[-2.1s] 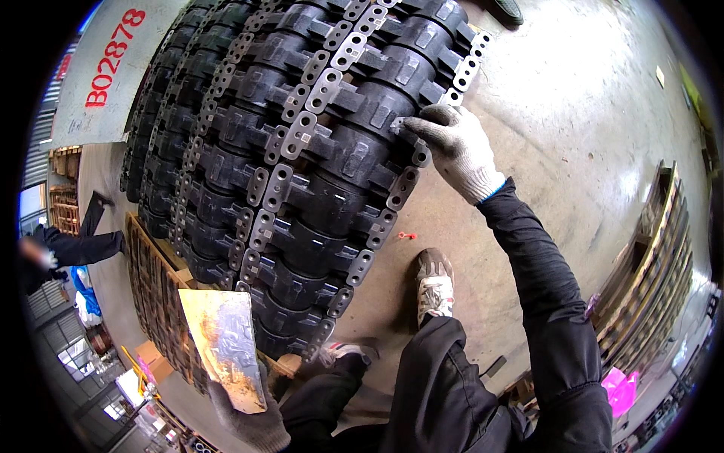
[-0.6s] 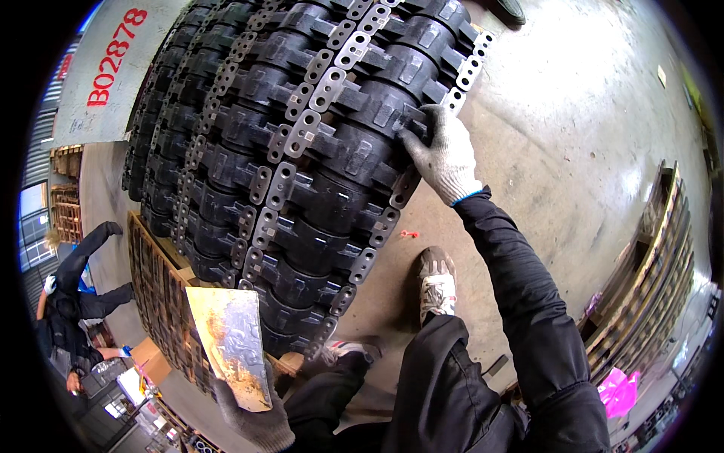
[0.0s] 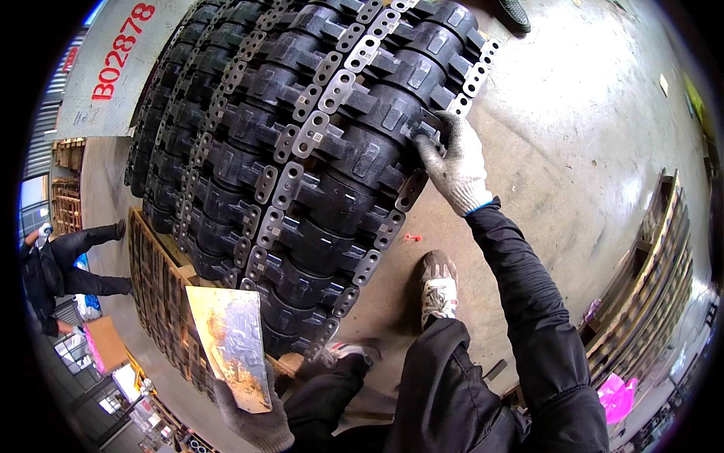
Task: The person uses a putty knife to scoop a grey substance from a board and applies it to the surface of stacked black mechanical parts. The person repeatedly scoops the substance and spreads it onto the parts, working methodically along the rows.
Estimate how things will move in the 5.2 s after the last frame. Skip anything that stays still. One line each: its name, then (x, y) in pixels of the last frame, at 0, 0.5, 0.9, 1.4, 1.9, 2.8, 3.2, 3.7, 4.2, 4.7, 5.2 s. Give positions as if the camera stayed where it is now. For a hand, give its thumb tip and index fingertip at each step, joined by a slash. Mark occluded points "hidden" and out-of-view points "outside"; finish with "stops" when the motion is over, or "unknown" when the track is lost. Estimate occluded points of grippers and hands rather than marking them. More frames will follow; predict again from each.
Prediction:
board smeared with grey putty: (232, 342) (207, 363) (147, 400) (174, 386) (176, 396) (187, 392) (187, 391) (186, 394) (178, 391) (171, 369) (166, 336)
small putty knife: (414, 133) (461, 219) (504, 219) (401, 230) (198, 421) (207, 414) (212, 416) (216, 412) (240, 397) (392, 203) (367, 183)
left hand: (264, 373)/(222, 362) (232, 397)/(205, 381) (158, 439)/(150, 408) (177, 413)/(171, 385) (185, 419)/(178, 387) (198, 420)/(188, 390) (202, 419)/(189, 391) (201, 425)/(190, 392) (186, 423)/(181, 389) (175, 408)/(173, 375) (165, 385)/(169, 353)
right hand: (424, 138)/(440, 116) (464, 229)/(465, 223) (505, 244)/(500, 211) (412, 253)/(409, 226) (241, 443)/(206, 436) (242, 426)/(212, 423) (245, 427)/(216, 423) (247, 424)/(221, 416) (257, 429)/(248, 380) (403, 218)/(401, 198) (378, 195)/(373, 179)

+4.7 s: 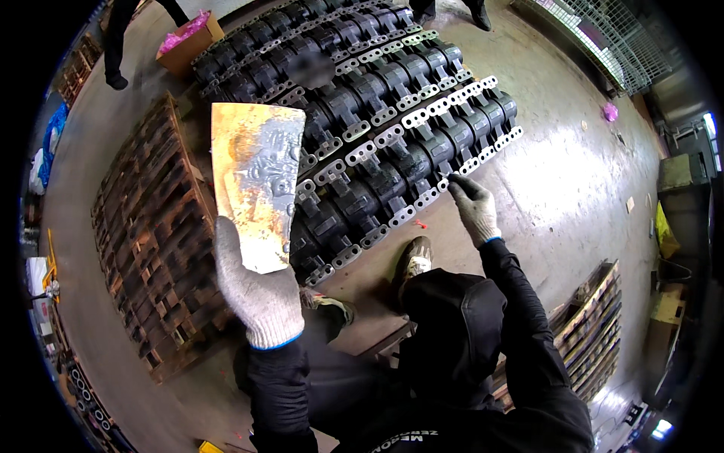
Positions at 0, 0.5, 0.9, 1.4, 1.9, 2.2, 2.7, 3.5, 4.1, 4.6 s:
board smeared with grey putty: (256, 181) (265, 157) (267, 153) (282, 142) (275, 147) (273, 149) (277, 146) (279, 145) (277, 145) hidden
small putty knife: (447, 177) (429, 164) (430, 163) (435, 166) (427, 165) stops
left hand: (216, 225)/(232, 196) (221, 197)/(237, 178) (225, 193)/(237, 178) (258, 179)/(254, 162) (230, 184)/(248, 165) stops
right hand: (452, 186)/(451, 177) (432, 173)/(433, 164) (434, 170)/(437, 163) (439, 169)/(434, 173) (435, 164)/(431, 170) (435, 165)/(432, 171) (436, 169)/(433, 175) (434, 161)/(434, 162) stops

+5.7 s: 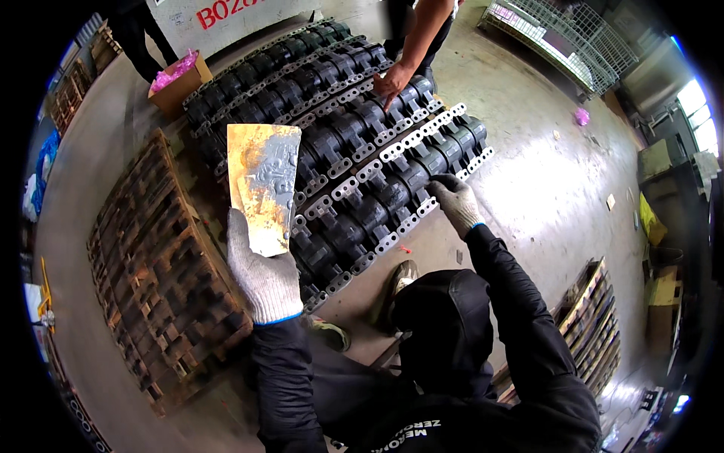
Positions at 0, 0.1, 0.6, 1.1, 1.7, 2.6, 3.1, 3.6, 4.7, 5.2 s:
board smeared with grey putty: (264, 185) (261, 183) (262, 188) (259, 173) (262, 167) (255, 186) (232, 207) (222, 209) stops
small putty knife: (423, 185) (430, 185) (416, 185) (391, 188) (395, 179) (395, 188) (407, 184) (402, 184) (398, 184) (403, 189)
left hand: (229, 216)/(242, 194) (227, 215)/(241, 193) (230, 217)/(245, 197) (241, 185)/(247, 179) (252, 171)/(255, 171) (252, 195)/(248, 195) (205, 239)/(217, 216) (194, 247)/(204, 222) (188, 239)/(200, 215) (189, 240)/(201, 214)
right hand: (433, 185)/(431, 183) (437, 186)/(435, 183) (426, 188)/(422, 184) (405, 196)/(399, 189) (409, 189)/(401, 179) (411, 195)/(404, 188) (418, 189)/(414, 182) (411, 190)/(408, 183) (410, 187)/(405, 182) (415, 193)/(409, 189)

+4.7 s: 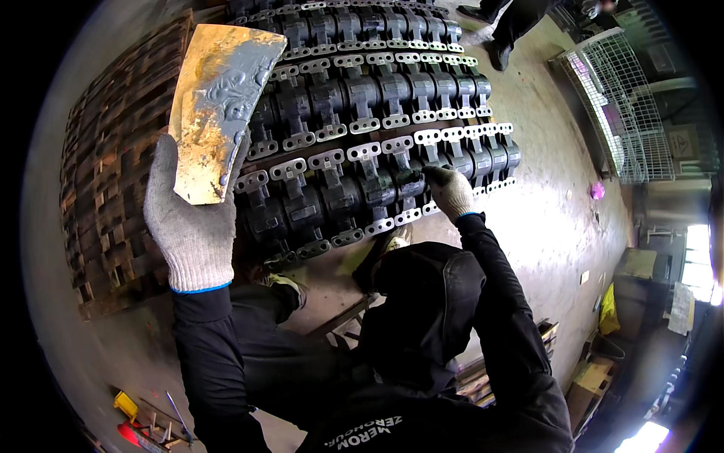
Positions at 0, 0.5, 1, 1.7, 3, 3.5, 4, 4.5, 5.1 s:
board smeared with grey putty: (219, 109) (224, 108) (224, 108) (224, 108) (206, 106) (182, 119) (146, 123) (153, 75) (248, 56)
small putty knife: (419, 170) (421, 178) (419, 178) (419, 173) (423, 182) (444, 110) (344, 147) (329, 166) (444, 239)
right hand: (430, 179)/(426, 171) (431, 188)/(427, 181) (429, 189)/(424, 179) (431, 183)/(425, 175) (432, 188)/(428, 178) (461, 143)/(454, 116) (375, 185)/(364, 151) (357, 187)/(344, 166) (442, 266)/(444, 245)

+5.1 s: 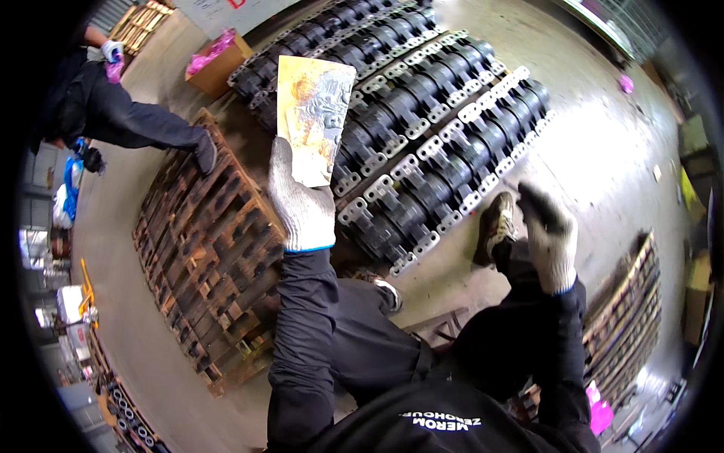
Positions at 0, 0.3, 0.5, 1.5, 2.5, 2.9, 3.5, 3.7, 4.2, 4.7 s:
board smeared with grey putty: (312, 117) (326, 127) (330, 136) (297, 128) (305, 124) (309, 125) (314, 121) (308, 121) (300, 124) (291, 129)
small putty knife: (520, 185) (523, 142) (482, 146) (388, 134) (387, 134) (380, 142) (377, 145) hidden hidden hidden
left hand: (276, 141)/(289, 120) (285, 149)/(303, 122) (287, 158)/(306, 134) (254, 142)/(276, 118) (260, 137)/(286, 105) (282, 134)/(288, 115) (268, 133)/(285, 112) (279, 134)/(284, 119) (259, 135)/(271, 116) (261, 145)/(271, 125)
right hand: (529, 206)/(523, 189) (534, 172)/(530, 144) (494, 176)/(491, 150) (396, 144)/(395, 134) (398, 154)/(391, 139) (389, 158)/(385, 145) (388, 160)/(383, 146) (363, 185)/(355, 167) (362, 188)/(359, 174) (350, 199)/(343, 182)

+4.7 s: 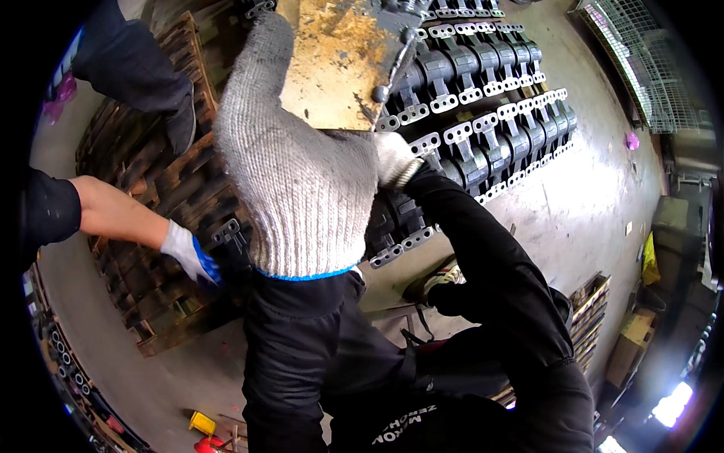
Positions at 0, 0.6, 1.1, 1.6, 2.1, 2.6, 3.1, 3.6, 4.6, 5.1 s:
board smeared with grey putty: (348, 40) (323, 48) (307, 28) (380, 55) (474, 120) (488, 127) (489, 126) (487, 125) (510, 127) (399, 62)
small putty knife: hidden hidden (394, 133) (571, 162) (550, 163) (537, 170) (532, 163) (531, 164) (533, 161) (577, 170)
left hand: (287, 47)/(306, 23) (257, 55)/(271, 28) (222, 34)/(266, 1) (311, 71)/(333, 43) (430, 121)/(431, 99) (448, 138)/(440, 112) (448, 140)/(436, 109) (449, 139)/(439, 110) (488, 157)/(463, 106) (334, 74)/(347, 48)
right hand: (347, 160)/(342, 135) (316, 180)/(312, 160) (405, 168)/(403, 138) (565, 190)/(578, 165) (549, 196)/(562, 174) (536, 201)/(556, 180) (532, 197)/(548, 177) (530, 197)/(543, 175) (548, 185)/(532, 167) (576, 205)/(575, 181)

